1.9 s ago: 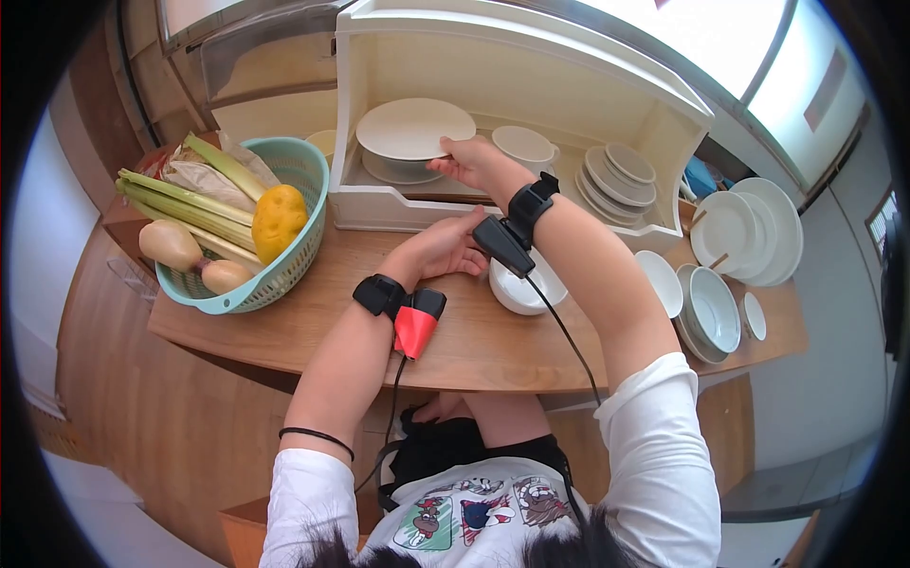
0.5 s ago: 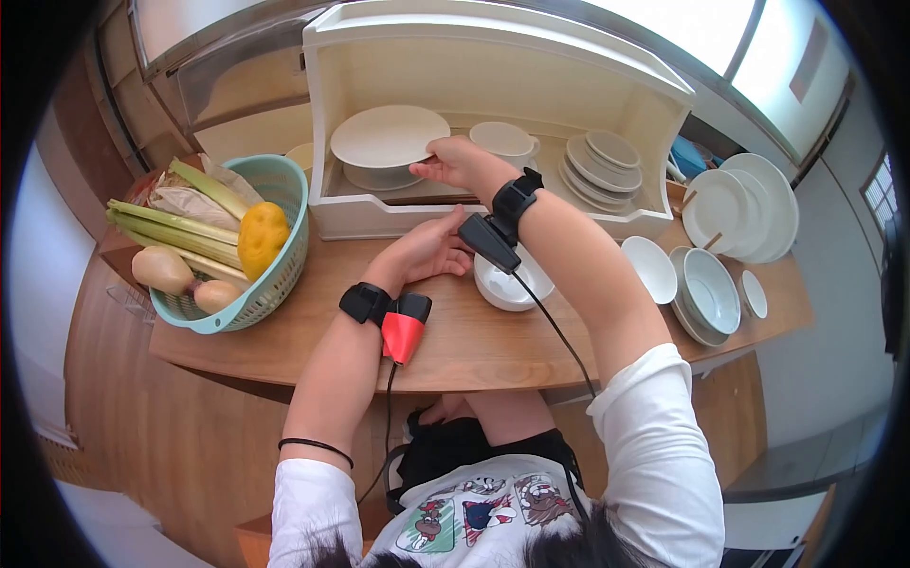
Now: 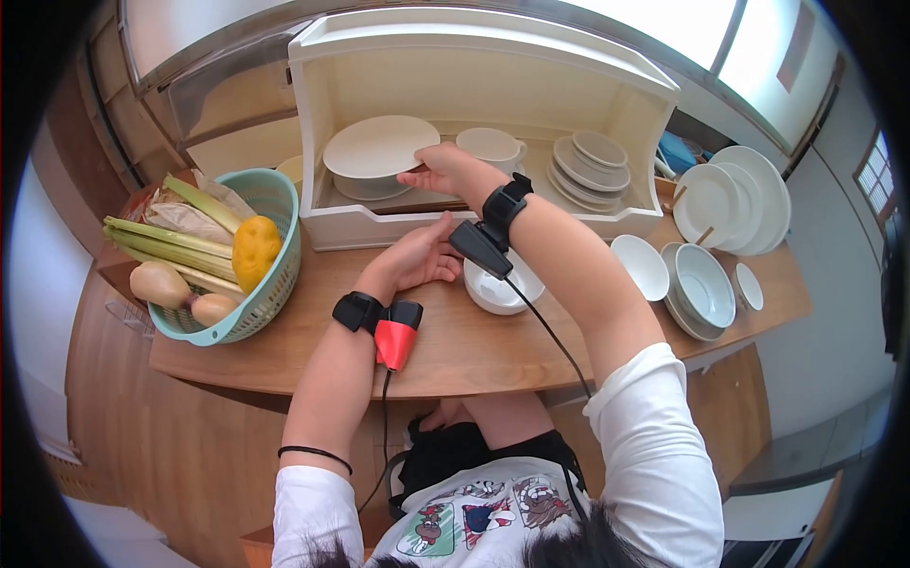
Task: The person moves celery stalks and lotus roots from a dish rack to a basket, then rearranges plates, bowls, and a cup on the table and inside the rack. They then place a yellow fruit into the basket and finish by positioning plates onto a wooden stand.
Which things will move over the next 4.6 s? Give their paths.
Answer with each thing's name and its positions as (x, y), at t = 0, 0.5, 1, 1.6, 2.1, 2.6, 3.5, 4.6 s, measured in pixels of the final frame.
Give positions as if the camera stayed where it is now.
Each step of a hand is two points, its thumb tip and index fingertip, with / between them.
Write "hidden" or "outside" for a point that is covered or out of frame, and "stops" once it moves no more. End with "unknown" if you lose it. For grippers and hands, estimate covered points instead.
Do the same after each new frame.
wide white bowl with floral pattern: (746, 287) (746, 287) (746, 287) (746, 287) (746, 287) (746, 286) (643, 303) (565, 294)
left hand: (448, 212)/(470, 242) (448, 212)/(470, 246) (454, 214)/(475, 246) (458, 217)/(476, 246) (457, 218)/(478, 244) (454, 216)/(475, 245) (480, 251)/(480, 248) (464, 254)/(474, 247)
right hand: (419, 156)/(407, 150) (430, 158)/(436, 178) (581, 281)/(586, 256) (674, 290)/(692, 271) (745, 295)/(759, 287) (739, 303)/(748, 304) (657, 349)/(670, 335) (599, 326)/(622, 287)

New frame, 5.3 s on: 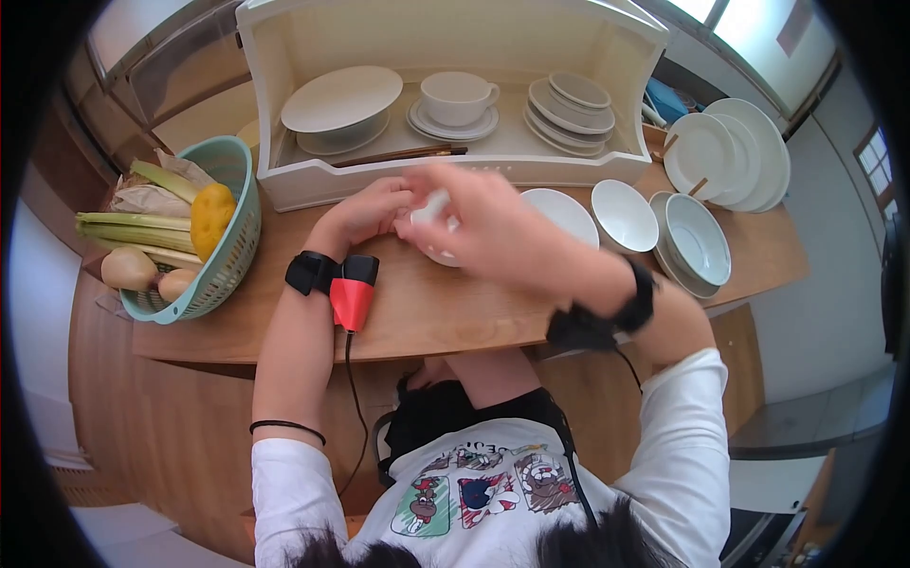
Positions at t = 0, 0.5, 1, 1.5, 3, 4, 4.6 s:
flat white plate: (341, 98) (338, 99) (359, 72) (530, 127) (750, 257) (738, 248) (737, 247)
right hand: (408, 224)/(413, 183) (370, 100)/(366, 100) (404, 78)/(395, 82) (597, 151)/(577, 162) (749, 283)/(750, 273) (742, 271)/(736, 270) (746, 272)/(735, 279)

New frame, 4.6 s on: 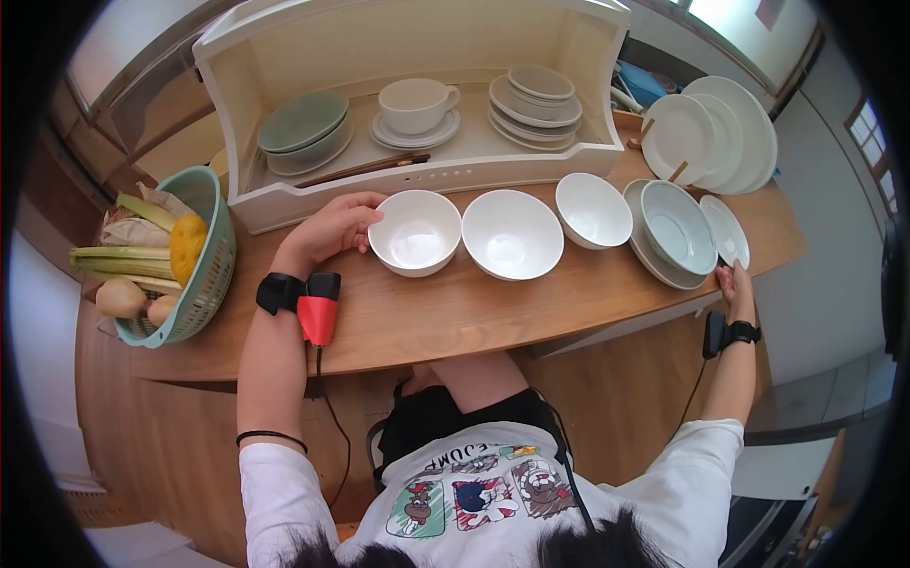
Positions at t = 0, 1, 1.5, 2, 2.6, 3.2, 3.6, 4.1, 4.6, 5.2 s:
wide white bowl with floral pattern: (512, 234) (512, 234) (512, 234) (512, 234) (532, 186) outside outside outside stops
right hand: (737, 256)/(726, 264) (687, 199)/(673, 207) (564, 278)/(570, 244) (536, 283)/(542, 260) (560, 243)/(574, 223) outside outside outside (581, 208)/(590, 175) (589, 250)/(604, 242)

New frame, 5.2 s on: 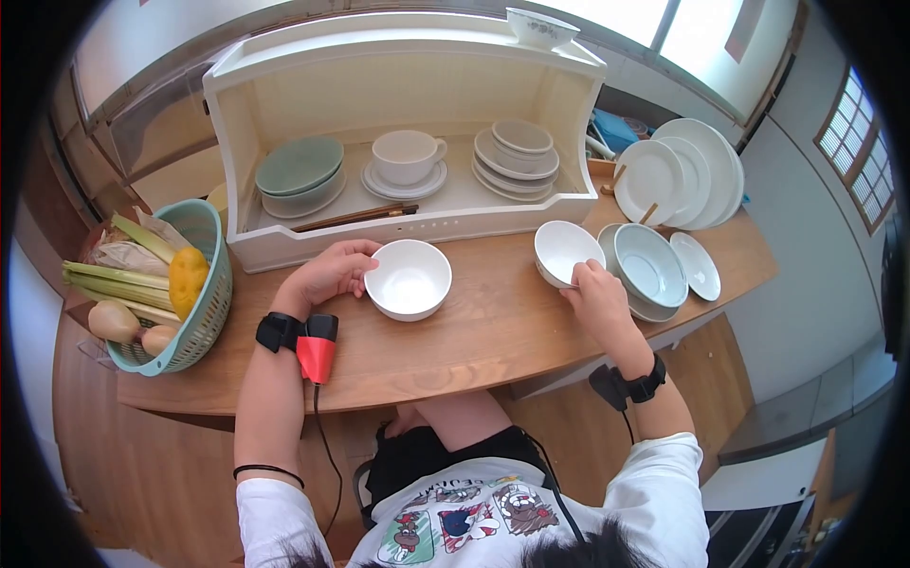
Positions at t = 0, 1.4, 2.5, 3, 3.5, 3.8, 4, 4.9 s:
white bowl with patterned rim: (567, 253) (390, 8) (409, 14) stops
pale blue shallow bowl: (650, 264) (650, 264) (650, 264) (650, 264) (650, 265) (646, 265) (631, 266) (563, 278)
large cream deep plate: (633, 300) (633, 300) (633, 300) (633, 300) (643, 290) (632, 292) (616, 294) (543, 319)
right hand: (567, 292)/(581, 284) (404, 21)/(418, 9) (513, 220)/(512, 179) (674, 277)/(691, 268) (680, 281)/(693, 278) (669, 295)/(677, 274) (657, 293)/(665, 269) (621, 279)/(617, 269)

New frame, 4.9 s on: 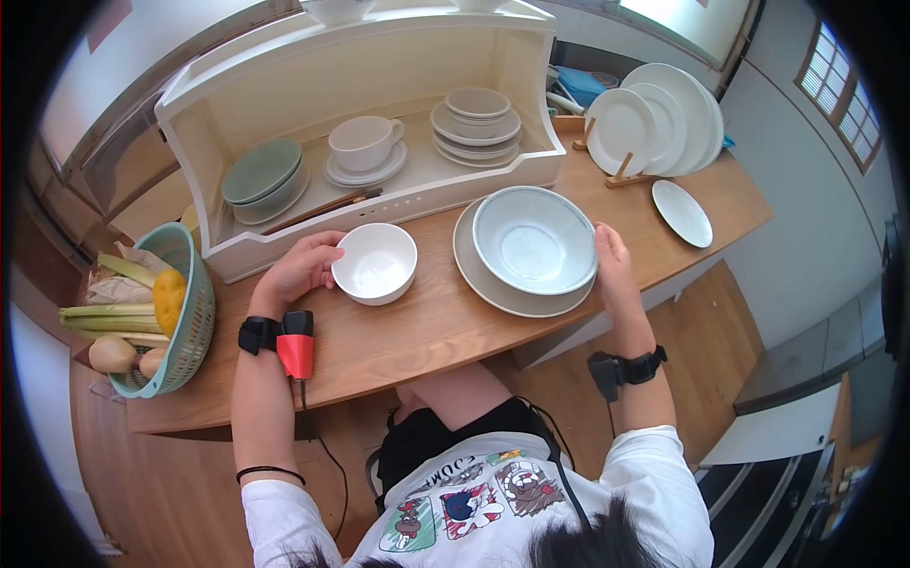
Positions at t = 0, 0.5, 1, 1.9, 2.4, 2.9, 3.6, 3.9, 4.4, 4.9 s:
white bowl with patterned rim: (338, 9) (338, 9) (338, 9) (338, 9) (338, 9) (338, 9) (338, 9) (339, 3) (344, 1) outside
pale blue shallow bowl: (535, 240) (535, 241) (537, 200) (218, 37) stops
large cream deep plate: (505, 284) (504, 285) (497, 257) (194, 74) (191, 73) (189, 73) (198, 66) stops
right hand: (598, 234)/(593, 224) (583, 264)/(576, 270) (598, 233)/(585, 237) (242, 43)/(238, 51) (230, 44)/(228, 47) (227, 41)/(233, 48) outside/(330, 11) outside/(357, 2) outside outside

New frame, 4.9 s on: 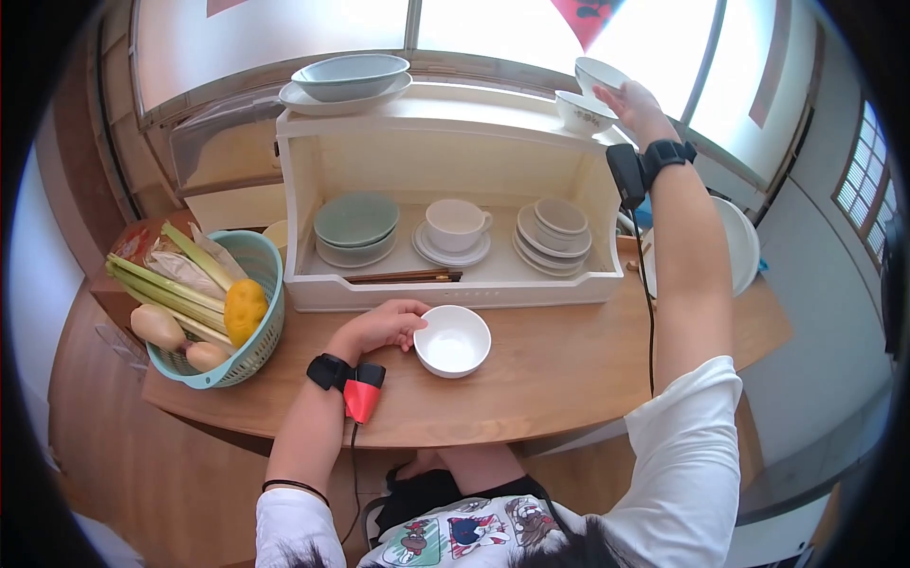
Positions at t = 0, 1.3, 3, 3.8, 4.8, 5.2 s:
wide white bowl with floral pattern: (584, 115) (577, 116) (460, 94) stops
white bowl with patterned rim: (601, 80) (581, 100) (466, 75) stops
pale blue shallow bowl: (350, 75) (350, 75) (340, 77) (560, 58) (584, 112) (582, 112)
right hand: (620, 83)/(607, 82) (603, 107)/(595, 111) (376, 75)/(364, 83) (597, 58)/(590, 56) (619, 124)/(611, 121) (618, 113)/(623, 123)

